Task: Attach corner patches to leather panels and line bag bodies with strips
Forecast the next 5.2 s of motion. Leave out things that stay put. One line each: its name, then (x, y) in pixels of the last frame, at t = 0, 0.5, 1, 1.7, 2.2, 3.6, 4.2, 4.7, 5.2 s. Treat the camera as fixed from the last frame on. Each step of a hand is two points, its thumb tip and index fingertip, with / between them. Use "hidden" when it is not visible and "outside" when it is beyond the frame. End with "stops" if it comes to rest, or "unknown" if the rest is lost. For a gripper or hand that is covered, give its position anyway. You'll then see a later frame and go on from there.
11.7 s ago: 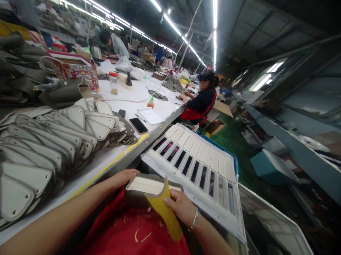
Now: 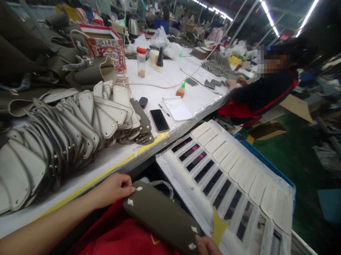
olive leather bag body with cream lining: (160, 198) (162, 198) (182, 206) (177, 205) (170, 198) (156, 193) (154, 234) hidden hidden
olive leather base panel with four white-covered studs: (161, 217) (161, 217) (162, 220) (157, 219) (154, 215) (158, 216) (156, 219) (158, 219) (161, 219)
left hand: (136, 188)/(127, 193) (137, 189)/(128, 193) (169, 226)/(181, 208) (180, 252)/(194, 226) outside/(197, 226) (133, 190)/(125, 190) (138, 207)/(147, 179) (145, 239)/(161, 204) (154, 224)/(162, 208)

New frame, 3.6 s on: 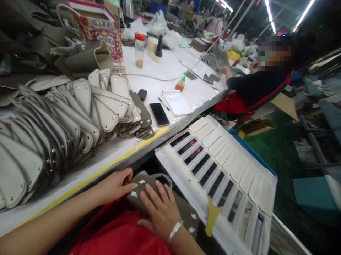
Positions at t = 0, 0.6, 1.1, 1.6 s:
olive leather bag body with cream lining: (160, 186) (160, 223) hidden hidden
left hand: (137, 183)/(129, 184) (144, 199)/(150, 173) (151, 228)/(165, 196) (159, 214)/(166, 200)
right hand: (139, 223)/(140, 193) (169, 245)/(178, 207) (157, 235)/(172, 198) (166, 210)/(175, 201)

